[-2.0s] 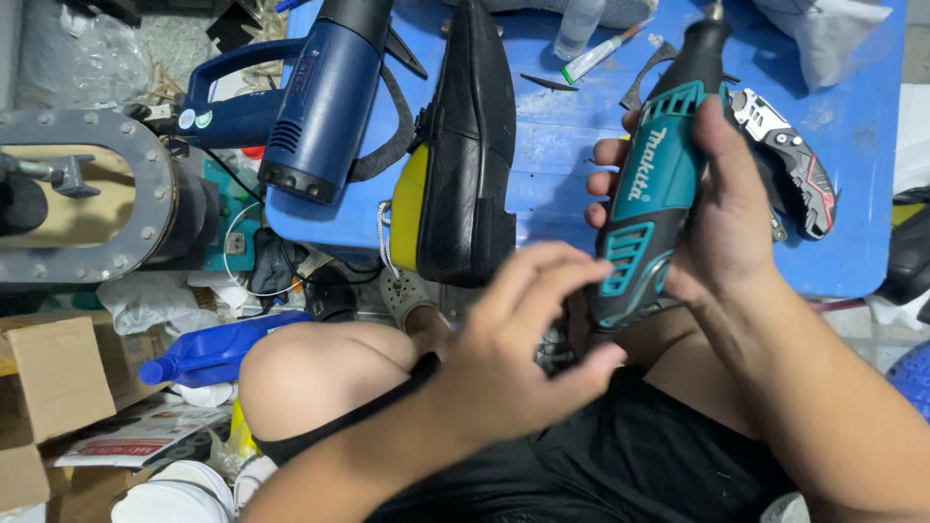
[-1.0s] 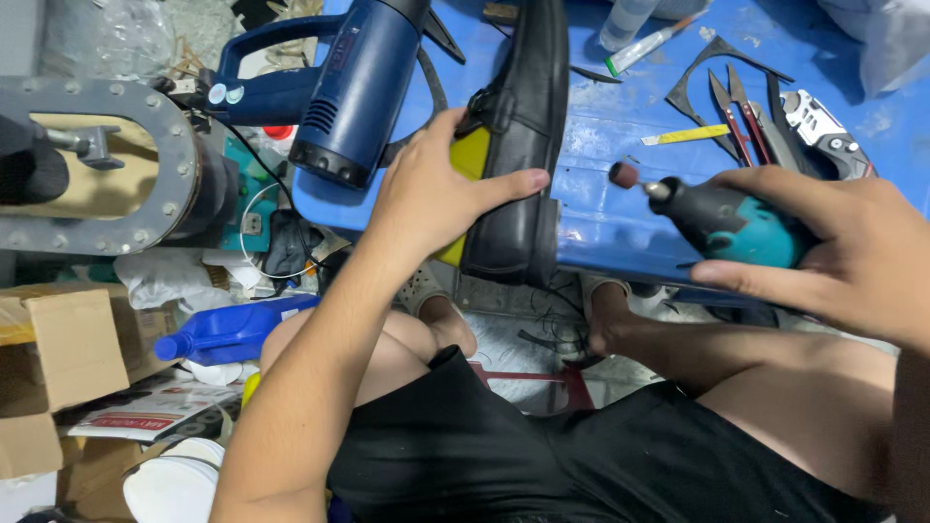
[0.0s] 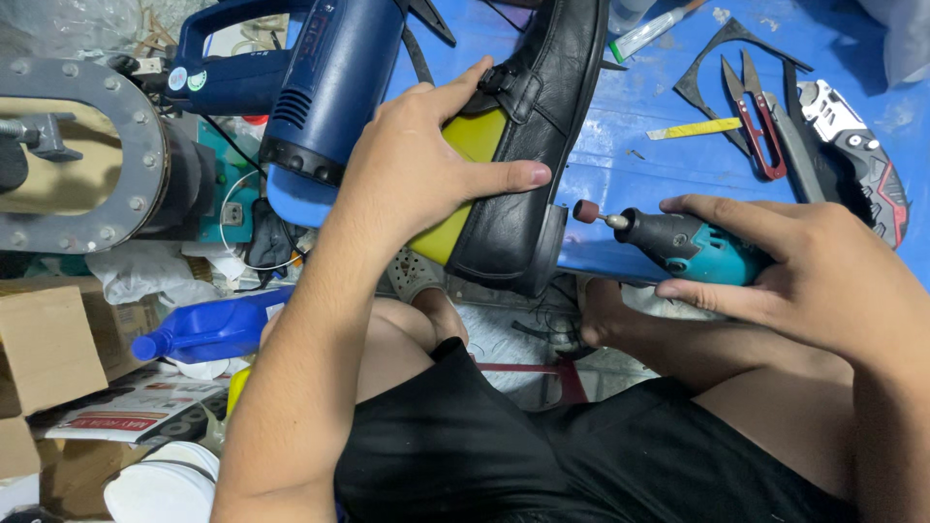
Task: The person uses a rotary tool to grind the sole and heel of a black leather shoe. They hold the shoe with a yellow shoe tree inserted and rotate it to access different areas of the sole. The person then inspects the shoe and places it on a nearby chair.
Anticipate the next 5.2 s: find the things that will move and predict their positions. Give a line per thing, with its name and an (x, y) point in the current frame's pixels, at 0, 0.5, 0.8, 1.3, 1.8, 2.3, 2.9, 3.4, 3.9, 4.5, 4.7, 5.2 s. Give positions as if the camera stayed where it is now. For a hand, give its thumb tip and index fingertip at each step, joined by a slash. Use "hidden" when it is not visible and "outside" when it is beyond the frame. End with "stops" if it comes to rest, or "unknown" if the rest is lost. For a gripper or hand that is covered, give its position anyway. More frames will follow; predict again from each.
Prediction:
teal and black rotary tool: (700, 250) (685, 251) (682, 254) (690, 251) (681, 261) (687, 252) (683, 264) (694, 246) (687, 246) (672, 282) (677, 276) (671, 293)
right hand: (669, 297)/(677, 204) (649, 297)/(664, 207) (649, 301)/(661, 214) (660, 299)/(667, 209) (646, 312)/(653, 224) (656, 302)/(668, 215) (656, 308)/(661, 218) (665, 298)/(669, 207) (652, 296)/(665, 209) (646, 334)/(648, 244) (642, 327)/(652, 242) (647, 343)/(645, 252)

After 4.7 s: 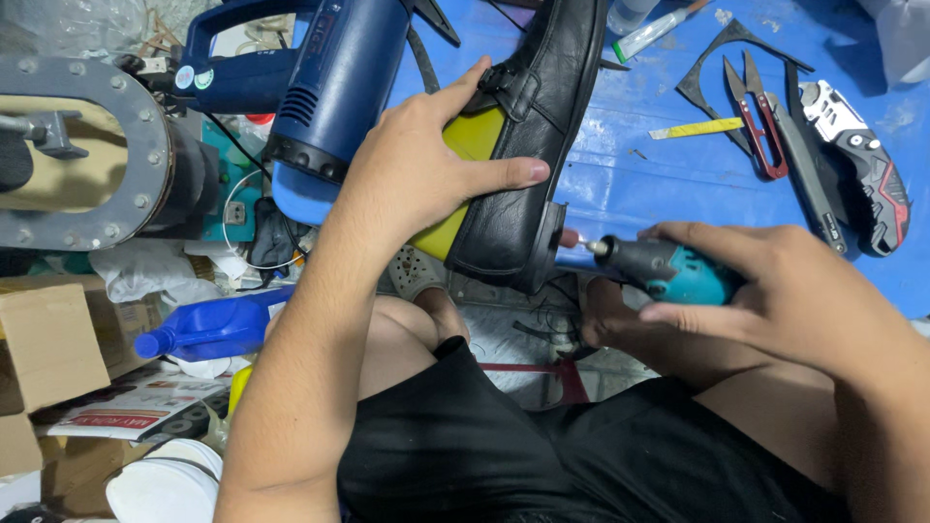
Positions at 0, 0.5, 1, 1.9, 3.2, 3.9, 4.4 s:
teal and black rotary tool: (677, 273) (671, 290) (671, 281) (686, 256) (653, 311) (601, 314) (597, 309)
black leather shoe with yellow shoe tree: (527, 142) (527, 143) (529, 142) (530, 143) (539, 130) (511, 155) (510, 154)
left hand: (542, 186)/(481, 58) (542, 186)/(481, 58) (544, 186)/(480, 57) (545, 186)/(481, 57) (518, 181)/(477, 71) (493, 207)/(473, 85) (496, 205)/(473, 85)
right hand: (642, 324)/(652, 240) (647, 340)/(645, 250) (644, 332)/(646, 243) (649, 304)/(664, 219) (644, 359)/(651, 282) (595, 356)/(594, 269) (586, 352)/(586, 264)

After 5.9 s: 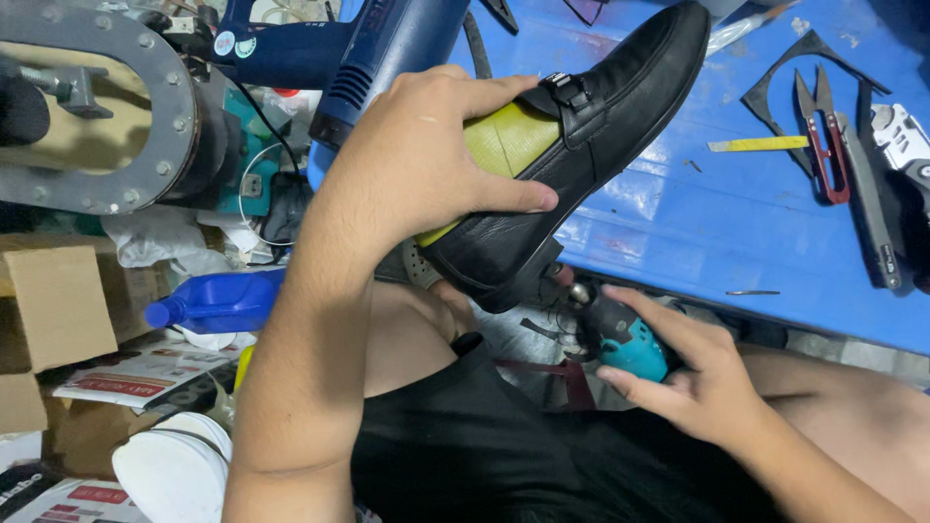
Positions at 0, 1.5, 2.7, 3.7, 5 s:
teal and black rotary tool: (625, 341) (636, 317) (626, 325) (614, 335) (701, 322)
black leather shoe with yellow shoe tree: (567, 154) (565, 154) (562, 151) (563, 152) (550, 163)
left hand: (543, 211)/(533, 78) (542, 208)/(533, 78) (540, 208)/(529, 79) (540, 206)/(529, 79) (514, 257)/(415, 128)
right hand: (607, 377)/(615, 290) (621, 358)/(632, 273) (609, 369)/(619, 282) (598, 379)/(605, 292) (689, 376)/(692, 277)

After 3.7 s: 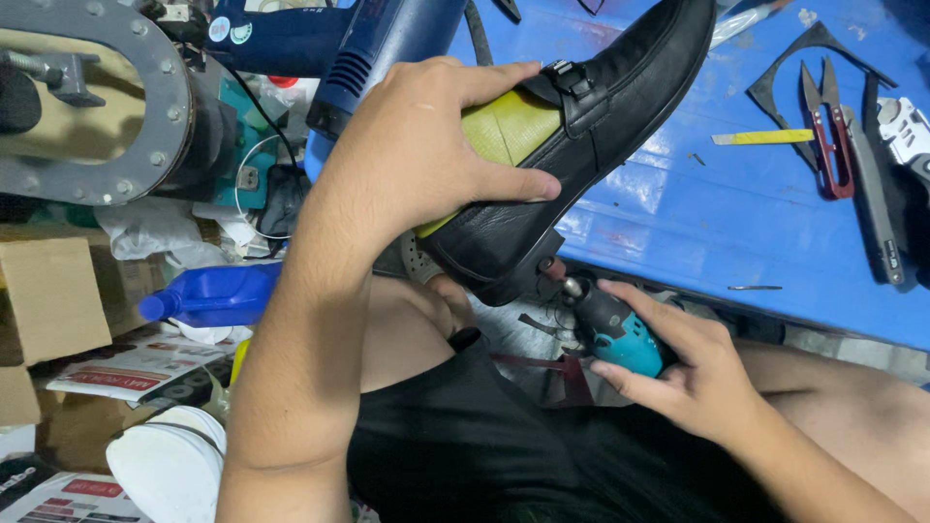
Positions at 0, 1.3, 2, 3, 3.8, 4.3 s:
teal and black rotary tool: (618, 331) (705, 318) (697, 313) (665, 346) (659, 347) (730, 331)
left hand: (544, 199)/(533, 69) (517, 251)/(417, 119) (531, 250)/(472, 142) (527, 242)/(475, 146) (523, 241)/(468, 148) (488, 281)/(485, 197)
right hand: (601, 375)/(608, 288) (693, 372)/(696, 272) (685, 365)/(681, 271) (653, 389)/(645, 298) (648, 392)/(639, 300) (709, 380)/(717, 282)

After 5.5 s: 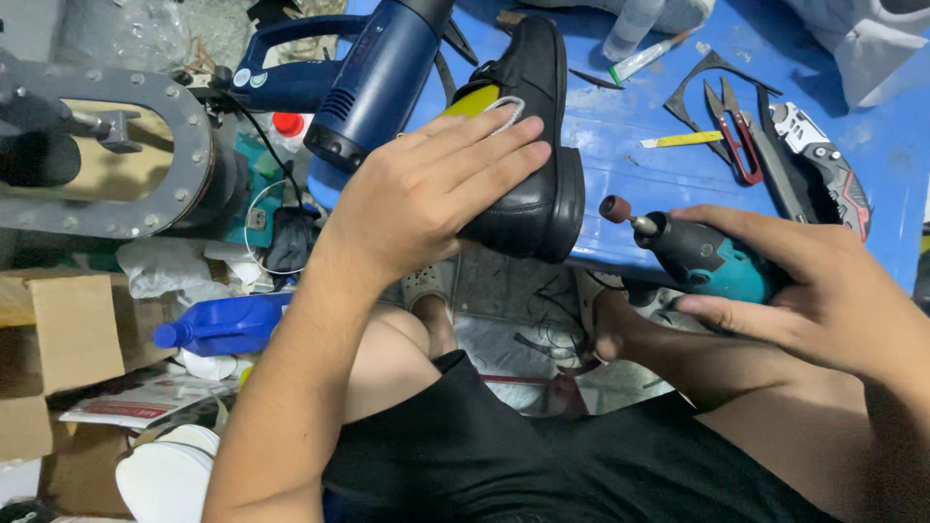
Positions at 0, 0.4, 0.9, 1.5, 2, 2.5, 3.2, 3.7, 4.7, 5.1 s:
teal and black rotary tool: (712, 263) (704, 256) (696, 257) (689, 281) (684, 284) (700, 267) (682, 291) (692, 263) (708, 263) (697, 272)
right hand: (684, 315)/(682, 219) (685, 313)/(672, 216) (683, 313)/(670, 216) (679, 335)/(655, 233) (674, 338)/(652, 237) (677, 322)/(666, 221) (667, 341)/(646, 234) (675, 320)/(661, 217) (690, 319)/(669, 216) (683, 327)/(660, 225)

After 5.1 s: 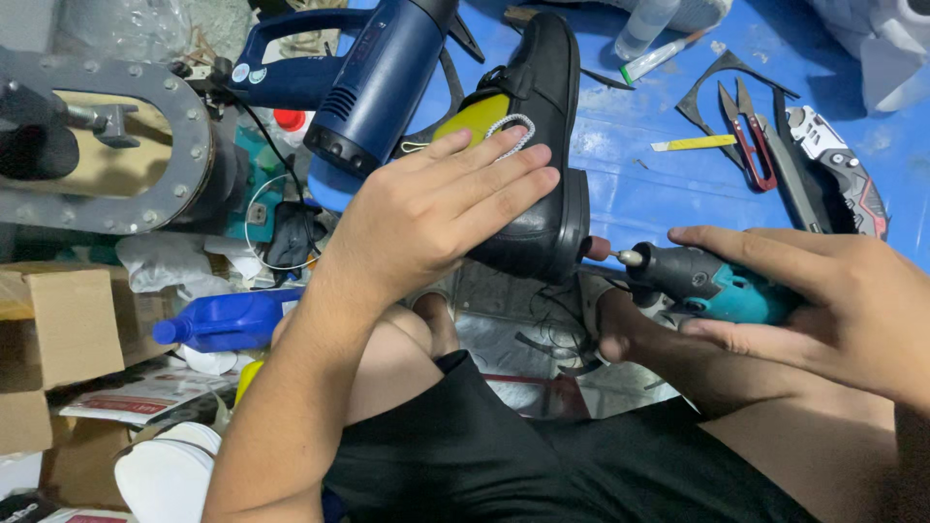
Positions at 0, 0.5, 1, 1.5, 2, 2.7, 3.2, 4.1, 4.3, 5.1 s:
teal and black rotary tool: (712, 286) (699, 305) (701, 301) (681, 317) (709, 279) (707, 288) (695, 294) (696, 320) (777, 287) (701, 272)
black leather shoe with yellow shoe tree: (532, 148) (532, 150) (531, 150) (531, 148) (532, 149) (530, 147) (529, 149) (523, 149) (501, 147) (338, 378)
left hand: (505, 197)/(547, 170) (506, 197)/(546, 167) (507, 200)/(547, 168) (502, 198)/(546, 163) (506, 197)/(546, 165) (502, 198)/(544, 168) (502, 201)/(543, 171) (489, 197)/(532, 164) (459, 211)/(497, 146) (360, 442)/(322, 315)
right hand: (696, 342)/(675, 236) (684, 359)/(662, 249) (688, 358)/(663, 249) (673, 371)/(648, 260) (689, 336)/(674, 229) (693, 347)/(672, 239) (685, 349)/(661, 244) (682, 376)/(665, 266) (745, 334)/(743, 234) (657, 329)/(662, 226)

